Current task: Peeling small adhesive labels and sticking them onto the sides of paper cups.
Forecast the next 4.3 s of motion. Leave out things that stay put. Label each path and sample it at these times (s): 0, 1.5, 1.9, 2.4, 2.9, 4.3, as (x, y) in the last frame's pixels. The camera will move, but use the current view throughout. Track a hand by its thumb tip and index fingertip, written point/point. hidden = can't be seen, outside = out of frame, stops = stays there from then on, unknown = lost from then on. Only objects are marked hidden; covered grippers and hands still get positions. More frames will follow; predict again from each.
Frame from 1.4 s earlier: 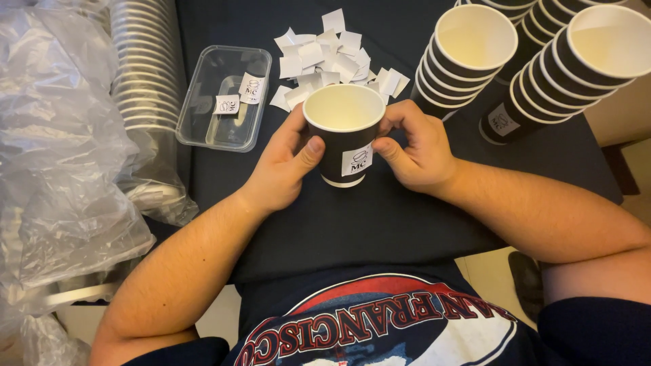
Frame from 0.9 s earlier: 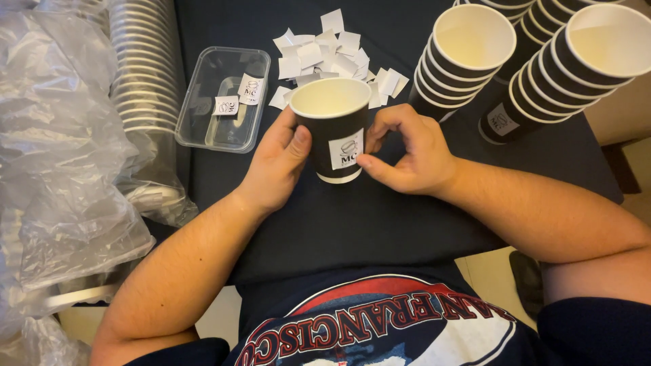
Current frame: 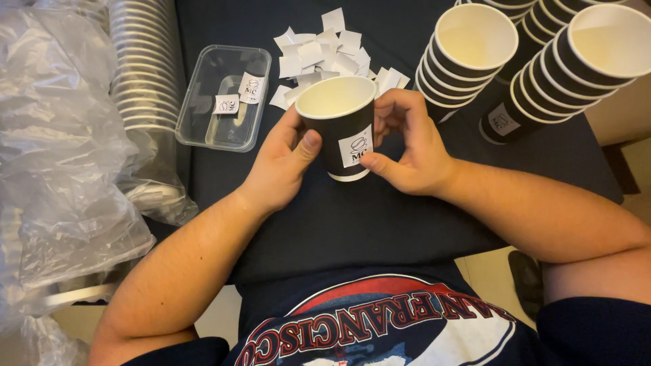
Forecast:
left hand: (317, 129)/(324, 88) (335, 143)/(329, 93) (332, 144)/(328, 92) (313, 122)/(327, 84) (309, 117)/(327, 84) (312, 123)/(325, 84)
right hand: (359, 159)/(380, 104) (350, 169)/(360, 90) (362, 152)/(359, 92) (372, 140)/(354, 89) (372, 135)/(358, 87) (365, 159)/(364, 90)

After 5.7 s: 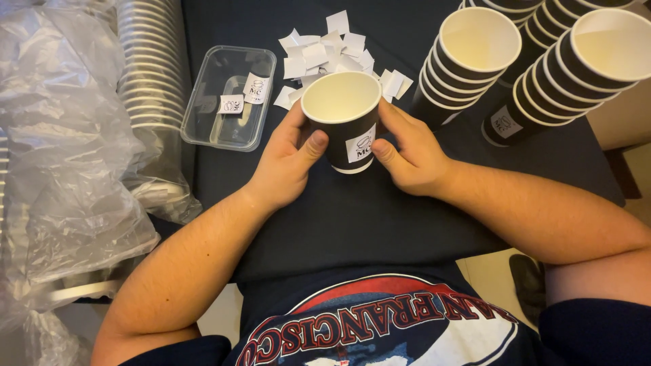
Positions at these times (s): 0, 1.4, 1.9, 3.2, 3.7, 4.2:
black paper cup with label: (345, 122) (333, 111) (361, 123) (536, 50) (524, 32) (515, 30)
left hand: (326, 129)/(328, 82) (338, 135)/(307, 83) (362, 162)/(329, 94) (350, 155)/(341, 106) (353, 158)/(346, 109) (354, 163)/(356, 118)
right hand: (377, 139)/(368, 89) (358, 152)/(372, 84) (356, 160)/(397, 79) (472, 80)/(631, 55) (492, 63)/(628, 3) (470, 57)/outside

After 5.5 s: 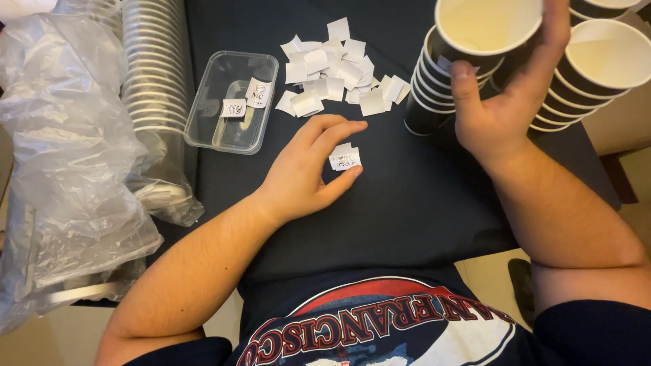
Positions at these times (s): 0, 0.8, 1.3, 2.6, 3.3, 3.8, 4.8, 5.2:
small white printed label: (346, 160) (346, 160) (346, 156) (333, 133) (349, 145) (350, 150) stops
small white printed label: (340, 149) (340, 149) (346, 150) (360, 127) (351, 136) stops
left hand: (356, 167)/(362, 126) (356, 166)/(362, 124) (344, 179)/(349, 148) (332, 139)/(334, 122) (342, 144)/(346, 141) (344, 144)/(347, 146) (348, 147)/(352, 146) (349, 147)/(351, 148)
right hand: (463, 66)/outside (472, 71)/(577, 7) (375, 167)/(368, 143) (362, 137)/(374, 131) (357, 148)/(350, 142) (356, 152)/(352, 145) stops

